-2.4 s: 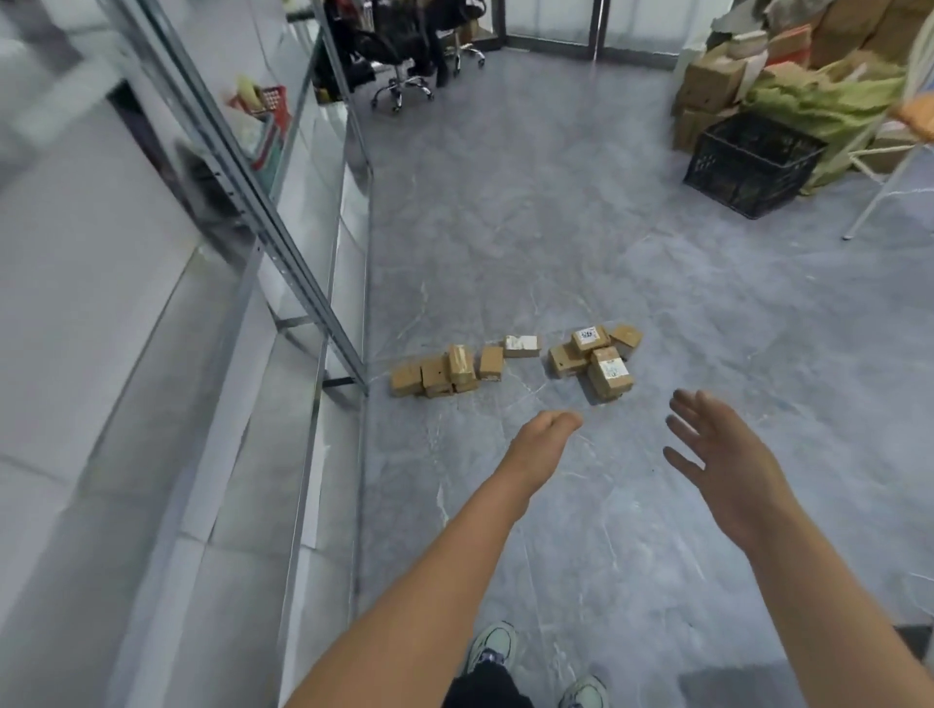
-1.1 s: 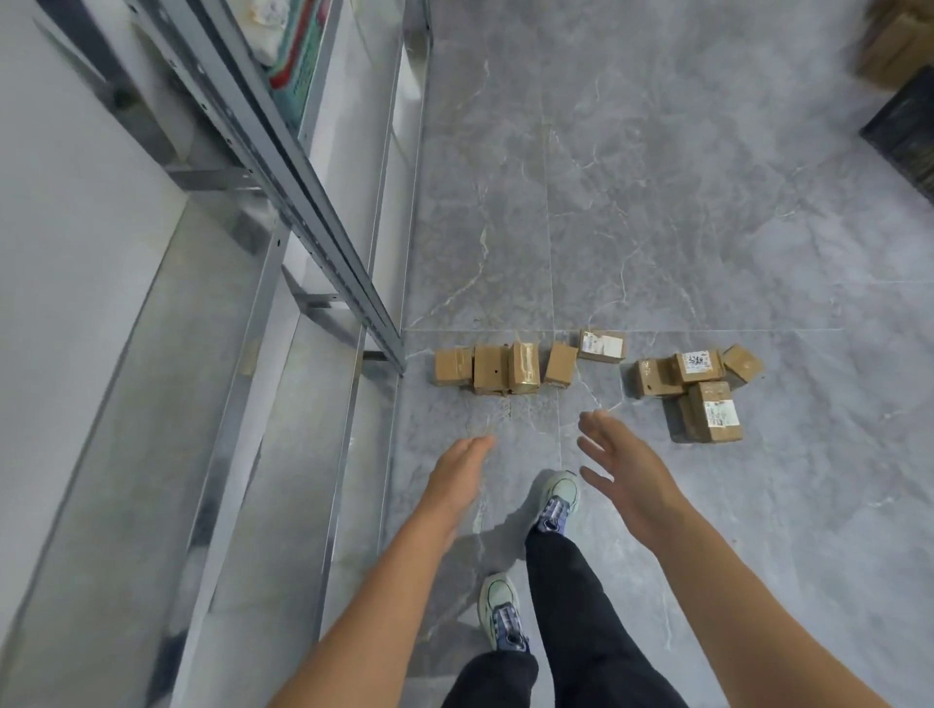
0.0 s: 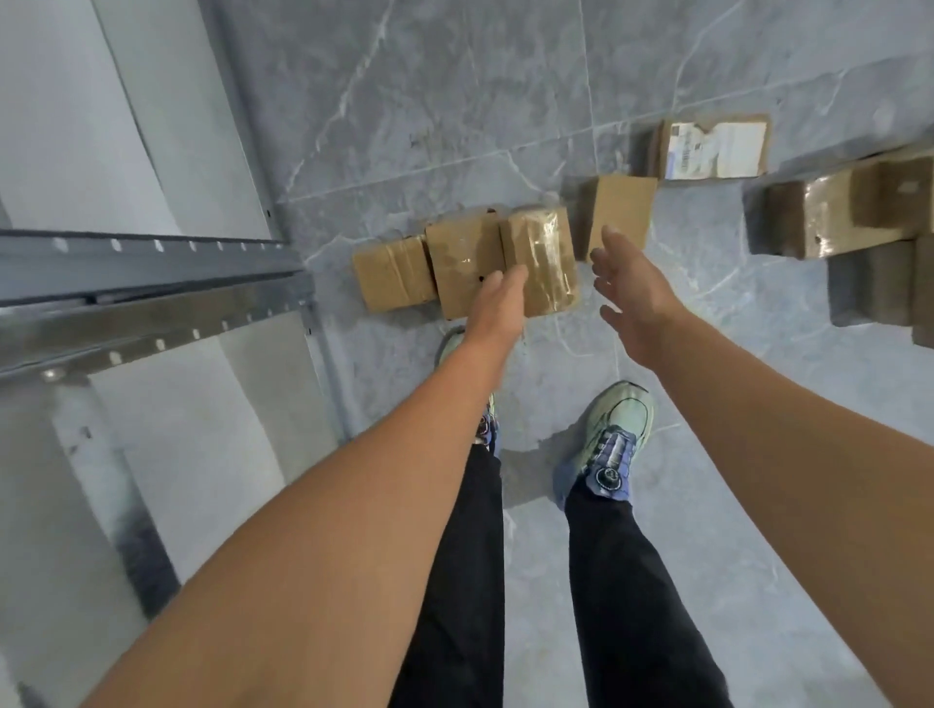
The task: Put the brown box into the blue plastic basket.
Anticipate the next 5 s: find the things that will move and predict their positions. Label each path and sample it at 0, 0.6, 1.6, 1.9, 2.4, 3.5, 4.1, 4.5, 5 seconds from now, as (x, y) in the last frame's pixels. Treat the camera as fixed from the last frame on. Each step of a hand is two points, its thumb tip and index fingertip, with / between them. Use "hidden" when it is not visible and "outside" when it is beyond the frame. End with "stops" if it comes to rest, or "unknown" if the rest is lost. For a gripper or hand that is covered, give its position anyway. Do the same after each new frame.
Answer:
tape-wrapped brown box: (540, 260) (560, 262) hidden hidden hidden hidden outside outside outside
left hand: (524, 269)/(535, 284) (532, 219)/(541, 234) unknown
right hand: (607, 230)/(590, 250) (623, 225)/(568, 252) unknown

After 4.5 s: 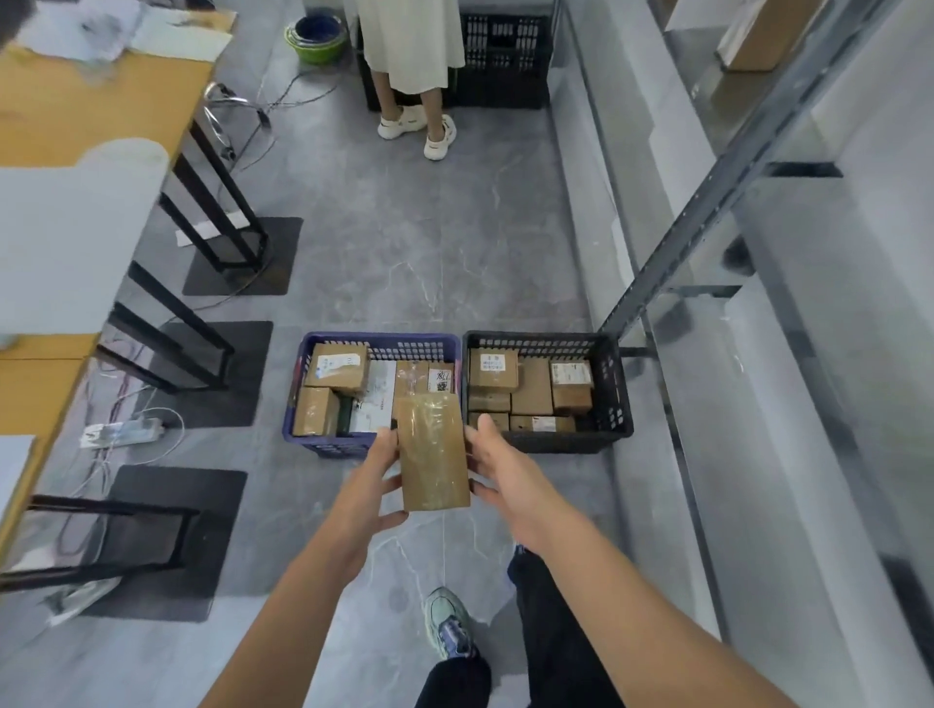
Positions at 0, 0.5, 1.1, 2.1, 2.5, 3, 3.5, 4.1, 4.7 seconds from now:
tape-wrapped brown box: (433, 450) (436, 387) (403, 372) (384, 373) (386, 375) (386, 375) (386, 375) (386, 375) hidden
left hand: (388, 424)/(408, 425) (408, 349)/(424, 365) (382, 356)/(387, 363) (370, 376)/(372, 375) (364, 371)/(369, 375) (335, 340)/(347, 344) (273, 262)/(279, 278) outside outside
right hand: (478, 422)/(448, 430) (464, 342)/(445, 356) (408, 351)/(399, 361) (388, 353)/(387, 369) (395, 341)/(397, 359) (393, 303)/(390, 324) (350, 225)/(350, 246) (69, 292)/(70, 316) outside

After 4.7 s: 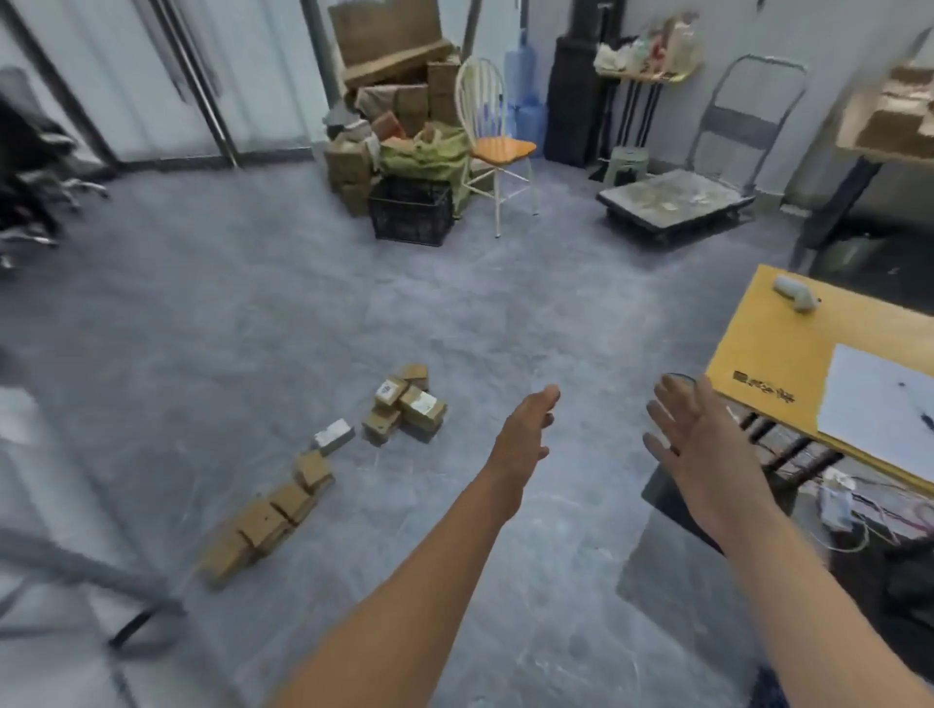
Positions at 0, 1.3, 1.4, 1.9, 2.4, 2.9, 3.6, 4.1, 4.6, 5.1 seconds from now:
brown box with a small hole: (263, 524) (263, 524) (263, 524) (263, 524) (263, 524) (263, 524) (262, 521) (246, 507) (232, 399) (257, 304)
left hand: (553, 388)/(560, 393) (333, 497)/(346, 497) (302, 502)/(318, 501) (130, 513)/(152, 524) (145, 469)/(156, 481) (203, 449)/(204, 455) (251, 488)/(254, 499) (228, 468)/(238, 492) (194, 376)/(210, 379) (217, 269)/(243, 281)
right hand: (691, 380)/(659, 376) (427, 409)/(412, 423) (393, 415)/(382, 430) (229, 444)/(241, 463) (219, 437)/(230, 459) (246, 464)/(256, 484) (277, 506)/(280, 533) (269, 484)/(259, 501) (261, 374)/(256, 388) (290, 284)/(286, 295)

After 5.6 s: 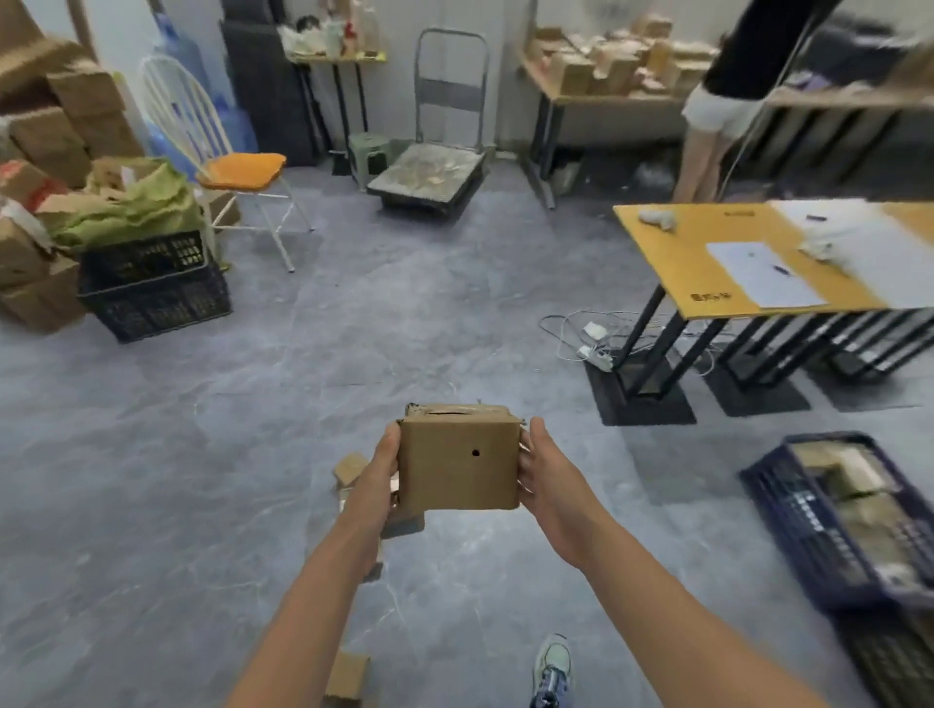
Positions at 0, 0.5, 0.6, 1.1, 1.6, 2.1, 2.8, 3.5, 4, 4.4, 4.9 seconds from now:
brown box with a small hole: (460, 460) (703, 456) (759, 459) outside outside outside (915, 477) (863, 488) (858, 493) stops
left hand: (390, 421)/(423, 428) (661, 396)/(669, 401) (723, 396)/(725, 402) outside/(926, 433) outside outside (933, 456)/(901, 460) (878, 480)/(837, 471) (868, 483)/(841, 474) stops
right hand: (532, 419)/(495, 425) (804, 453)/(745, 449) (872, 462)/(801, 464) outside outside outside (925, 493)/(917, 494) (876, 503)/(873, 502) (860, 505)/(862, 510) (860, 507)/(865, 511) (858, 506)/(856, 516)

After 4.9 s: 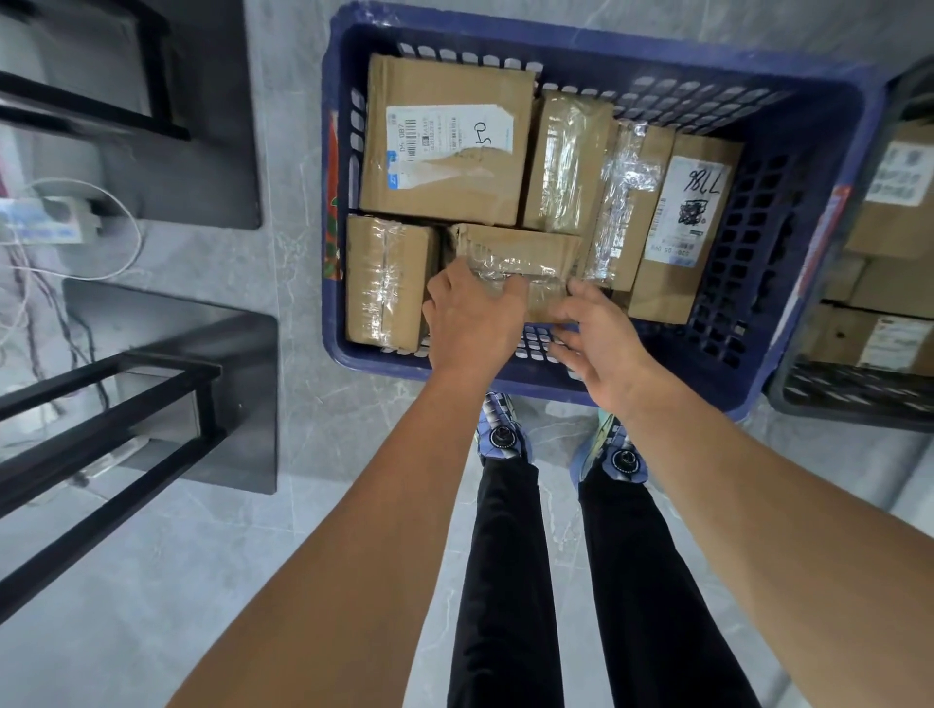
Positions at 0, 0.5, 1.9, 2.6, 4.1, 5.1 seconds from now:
brown box with a small hole: (517, 270) (519, 281) (526, 289) (526, 289) hidden hidden
left hand: (515, 274)/(469, 260) (515, 282)/(474, 275) (482, 188)/(460, 160) unknown
right hand: (545, 315)/(557, 284) (559, 308)/(571, 285) (739, 209)/(711, 169) unknown

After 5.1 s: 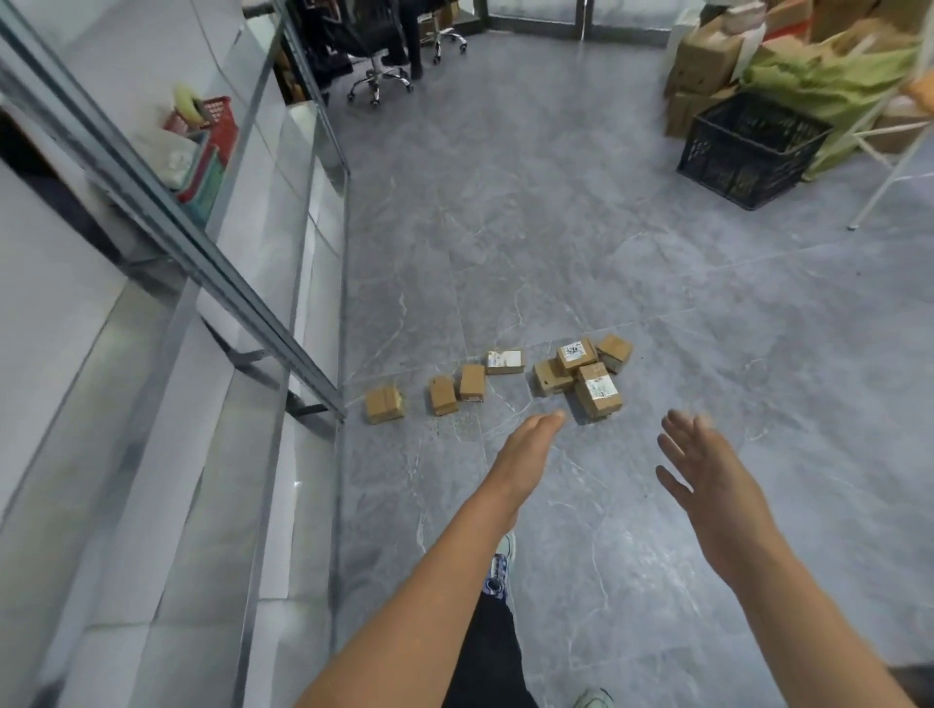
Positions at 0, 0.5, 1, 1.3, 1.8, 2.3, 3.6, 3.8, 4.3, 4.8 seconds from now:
brown box with a white shipping label: (597, 390) (597, 390) (597, 390) (597, 390) (597, 390) (600, 391) (695, 362) (762, 346) (908, 351) outside
left hand: (560, 412)/(563, 417) (562, 318)/(562, 330) (600, 292)/(597, 304) (618, 307)/(612, 317) (615, 353)/(603, 362) (608, 373)/(600, 367) (698, 330)/(695, 329) (764, 306)/(760, 305) (892, 300)/outside outside
right hand: (696, 420)/(668, 412) (660, 338)/(655, 349) (669, 337)/(661, 352) (669, 354)/(662, 369) (637, 380)/(632, 395) (627, 391)/(622, 404) (741, 372)/(718, 363) (817, 363)/(792, 346) outside outside

